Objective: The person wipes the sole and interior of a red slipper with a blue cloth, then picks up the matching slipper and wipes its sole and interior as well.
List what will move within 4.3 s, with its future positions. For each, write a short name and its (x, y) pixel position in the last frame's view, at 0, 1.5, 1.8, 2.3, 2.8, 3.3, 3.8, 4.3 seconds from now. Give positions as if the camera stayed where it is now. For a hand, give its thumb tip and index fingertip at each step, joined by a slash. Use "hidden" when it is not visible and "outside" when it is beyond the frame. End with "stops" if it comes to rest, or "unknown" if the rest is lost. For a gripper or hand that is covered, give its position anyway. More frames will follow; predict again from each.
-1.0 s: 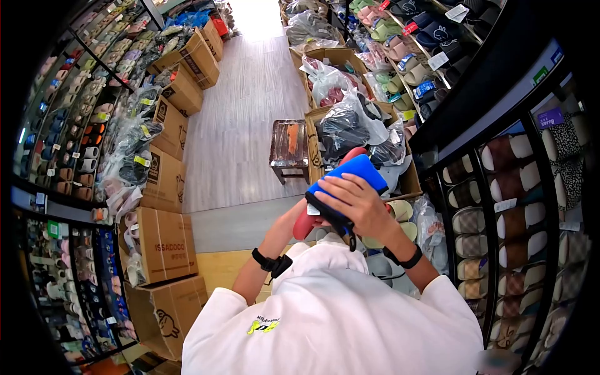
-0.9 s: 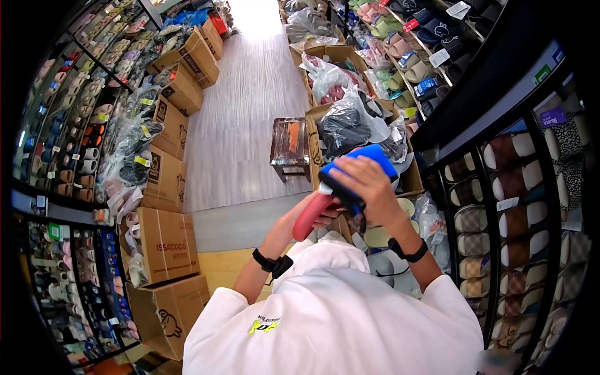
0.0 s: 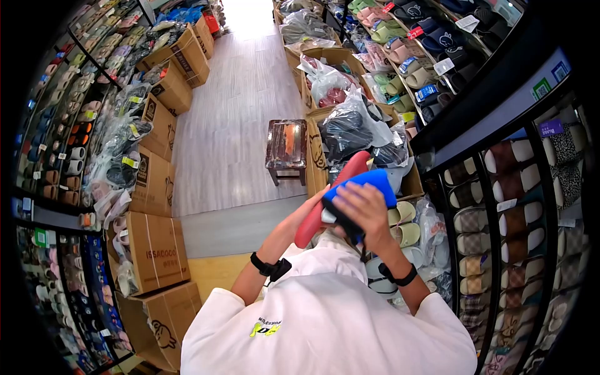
red slipper: (325, 200) (345, 185) (329, 209) (342, 186) (336, 187) (327, 201) stops
blue cloth with black edge: (361, 195) (332, 212) (367, 183) (327, 212) (336, 209) (363, 189) stops
left hand: (325, 186)/(341, 201) (321, 195)/(332, 211) (327, 192)/(339, 210) (318, 206)/(328, 200) (320, 184)/(336, 200) stops
right hand: (338, 224)/(337, 198) (316, 242)/(303, 222) (347, 197)/(351, 170) (320, 237)/(303, 220) (316, 237)/(308, 215) (341, 208)/(344, 182) (347, 208)/(345, 185) (346, 212)/(344, 189)

